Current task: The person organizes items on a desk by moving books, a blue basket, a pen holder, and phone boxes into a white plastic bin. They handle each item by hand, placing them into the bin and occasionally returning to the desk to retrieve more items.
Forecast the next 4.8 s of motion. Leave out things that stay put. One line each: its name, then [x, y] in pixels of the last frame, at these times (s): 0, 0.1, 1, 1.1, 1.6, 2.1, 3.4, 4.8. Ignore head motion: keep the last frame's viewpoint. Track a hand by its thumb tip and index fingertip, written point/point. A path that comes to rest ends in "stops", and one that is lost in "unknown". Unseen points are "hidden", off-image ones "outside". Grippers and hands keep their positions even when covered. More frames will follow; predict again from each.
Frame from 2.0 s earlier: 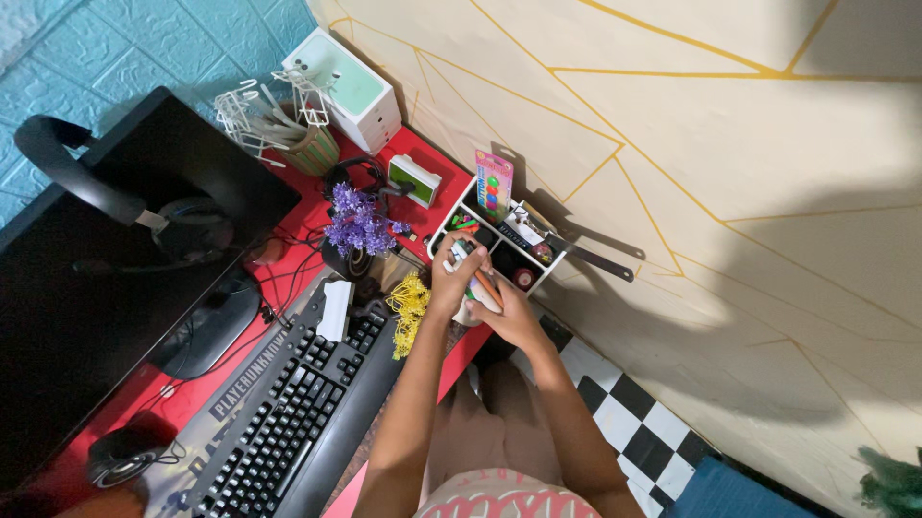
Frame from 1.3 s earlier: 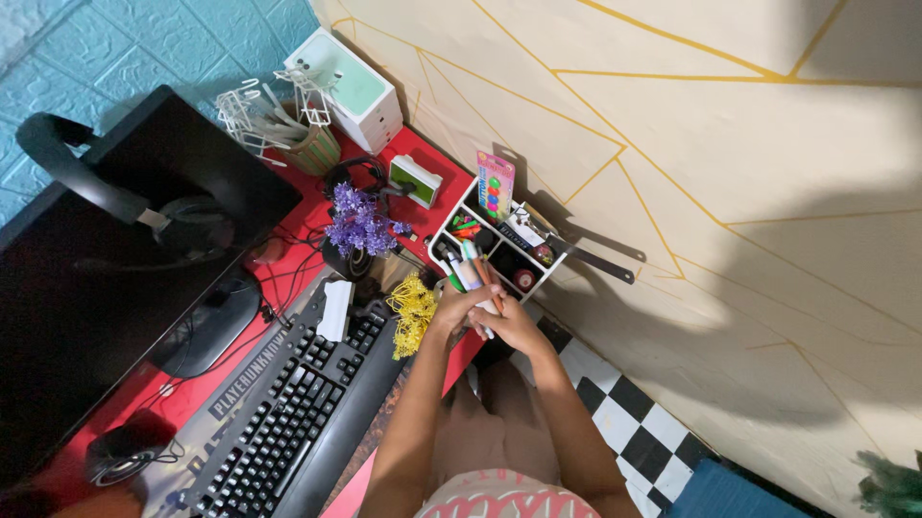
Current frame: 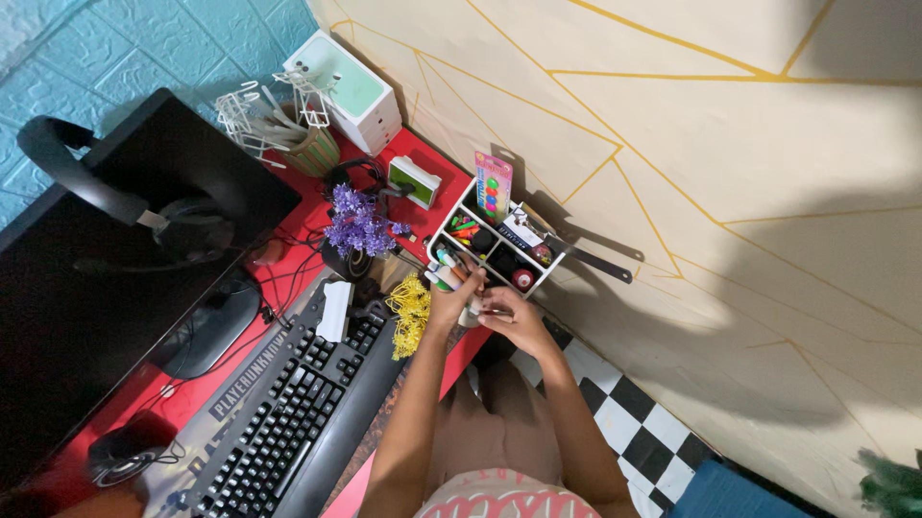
white desk organizer with stationery: [498, 245] [498, 245] [498, 245] [498, 245] [498, 245] [502, 246] [501, 245] [466, 271]
bunch of markers and pens: [452, 273] [452, 273] [450, 273] [445, 273] [433, 261] [446, 271] [438, 258] [396, 277]
thin red pencil: [491, 309] [493, 309] [498, 292] stops
left hand: [481, 272]/[475, 271] [481, 272]/[474, 270] [475, 263]/[469, 280] [468, 262]/[468, 278] [454, 249]/[452, 261] [469, 252]/[473, 252] [457, 250]/[445, 250] [420, 268]/[418, 270]
right hand: [483, 319]/[485, 296] [489, 316]/[491, 295] [507, 302]/[504, 287] [516, 297]/[511, 284] [539, 288]/[541, 276] [532, 292]/[558, 271] [515, 292]/[549, 261] [512, 303]/[529, 251]

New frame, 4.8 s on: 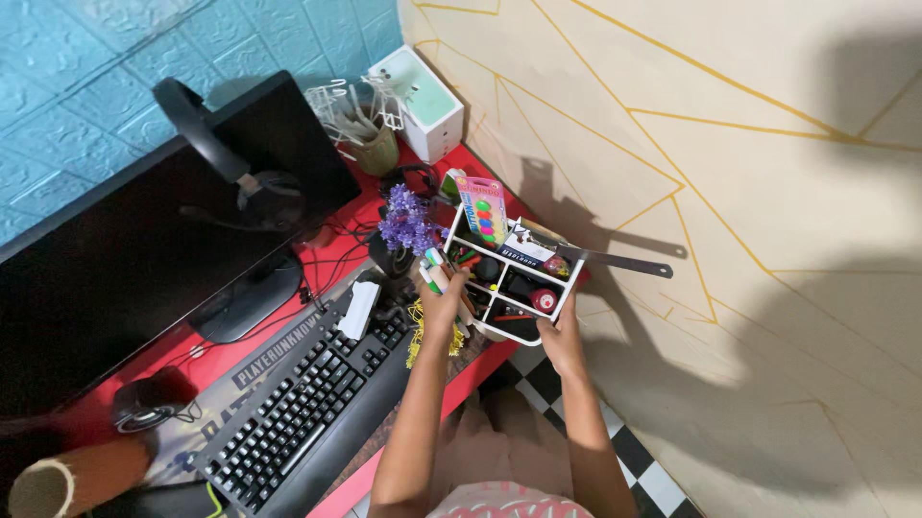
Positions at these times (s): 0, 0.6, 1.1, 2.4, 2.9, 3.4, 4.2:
white desk organizer with stationery: [511, 278] [498, 278] [504, 305] [387, 479] outside outside outside
bunch of markers and pens: [439, 276] [420, 287] [412, 320] outside outside outside outside
left hand: [463, 271]/[460, 273] [446, 283]/[441, 282] [432, 307]/[427, 306] [335, 501]/[331, 495] outside outside outside
right hand: [543, 320]/[567, 273] [539, 314]/[556, 263] [547, 341]/[558, 283] [460, 456]/[437, 399] outside outside outside

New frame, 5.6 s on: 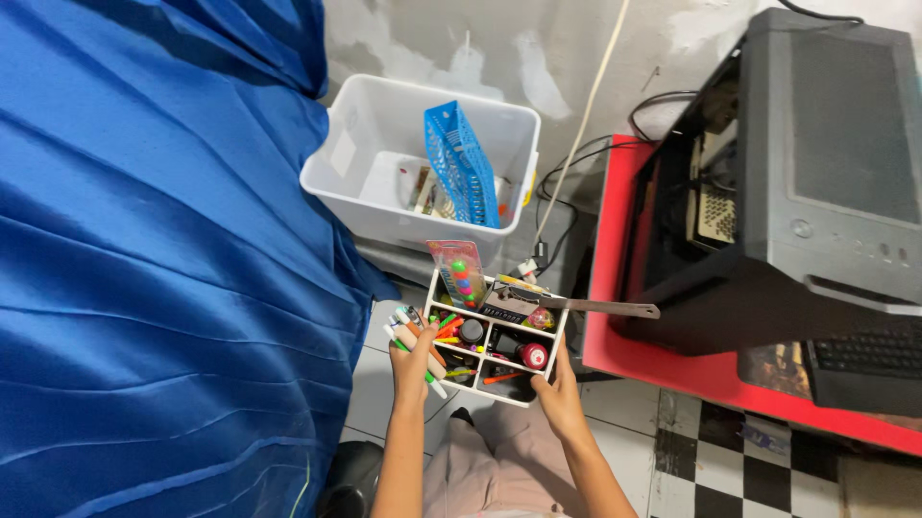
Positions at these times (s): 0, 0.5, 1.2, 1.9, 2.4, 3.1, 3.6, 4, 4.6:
white desk organizer with stationery: [493, 332] [428, 286] [352, 186] [335, 177] [331, 174] [367, 201] [374, 224] [370, 226] [365, 219]
bunch of markers and pens: [412, 340] [347, 302] [284, 206] [297, 187] [298, 193] [327, 193] [342, 216] [347, 222] [356, 226]
blue plastic basket: [461, 164] [461, 164] [461, 164] [461, 164] [461, 164] [461, 164] [461, 164] [409, 188] [412, 187]
left hand: [432, 328]/[428, 318] [370, 287]/[365, 277] [309, 202]/[306, 201] [321, 194]/[320, 201] [320, 199]/[319, 204] [347, 205]/[341, 209] [360, 228]/[354, 235] [361, 237]/[351, 237] [366, 241]/[358, 237]
right hand: [534, 381]/[554, 326] [474, 327]/[489, 272] [400, 222]/[410, 178] [378, 197]/[382, 158] [373, 188]/[371, 147] [409, 221]/[417, 195] [406, 237]/[411, 231] [400, 239]/[408, 230] [393, 227]/[407, 211]

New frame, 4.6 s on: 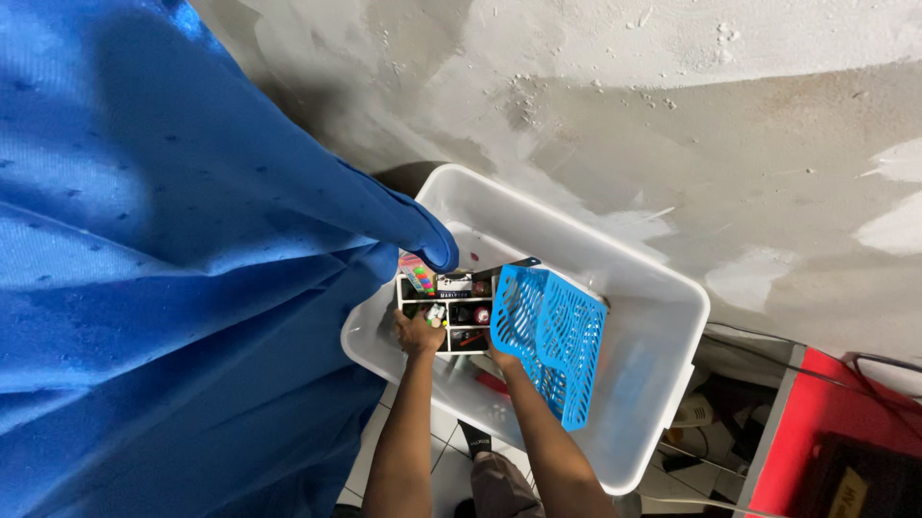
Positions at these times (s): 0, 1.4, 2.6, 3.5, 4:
white desk organizer with stationery: [448, 311] [469, 318] stops
bunch of markers and pens: [434, 315] [419, 337] hidden hidden hidden
blue plastic basket: [549, 340] [592, 349] stops
left hand: [440, 322]/[426, 308] [512, 370]/[506, 346] outside outside outside
right hand: [483, 323]/[501, 295] [527, 379]/[531, 342] outside outside outside

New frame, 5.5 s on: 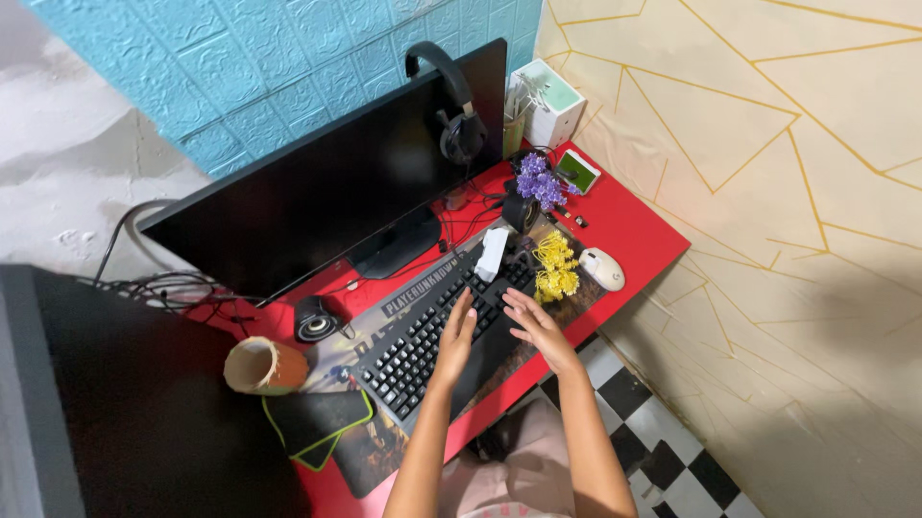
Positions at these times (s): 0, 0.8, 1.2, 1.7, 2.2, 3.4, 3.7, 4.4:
mint green iPhone box: [549, 89] [549, 89] [549, 89] [549, 89] [548, 96] [590, 166] [577, 196] [567, 217]
left hand: [472, 312]/[467, 290] [554, 200]/[543, 186] [566, 162]/[553, 154] [557, 134]/[541, 136] [553, 131]/[539, 142] [593, 184]/[552, 183] [582, 207]/[547, 210] [570, 227]/[539, 230]
right hand: [520, 307]/[510, 292] [592, 177]/[578, 171] [610, 145]/[595, 144] [601, 117]/[593, 118] [588, 103]/[577, 108] [614, 198]/[598, 184] [602, 224]/[585, 199] [577, 219]/[569, 213]

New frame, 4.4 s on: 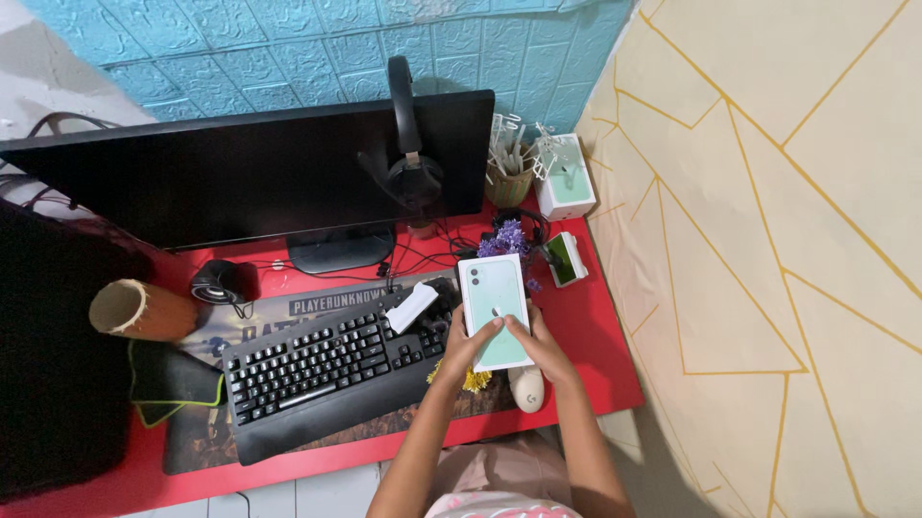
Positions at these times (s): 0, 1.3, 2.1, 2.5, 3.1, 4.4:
mint green iPhone box: [496, 312] [245, 455] outside outside outside outside
left hand: [497, 322]/[476, 301] [240, 462]/[204, 427] outside/[89, 515] outside outside outside
right hand: [511, 316]/[518, 299] [285, 439]/[295, 412] outside/[176, 461] outside/[127, 492] outside outside

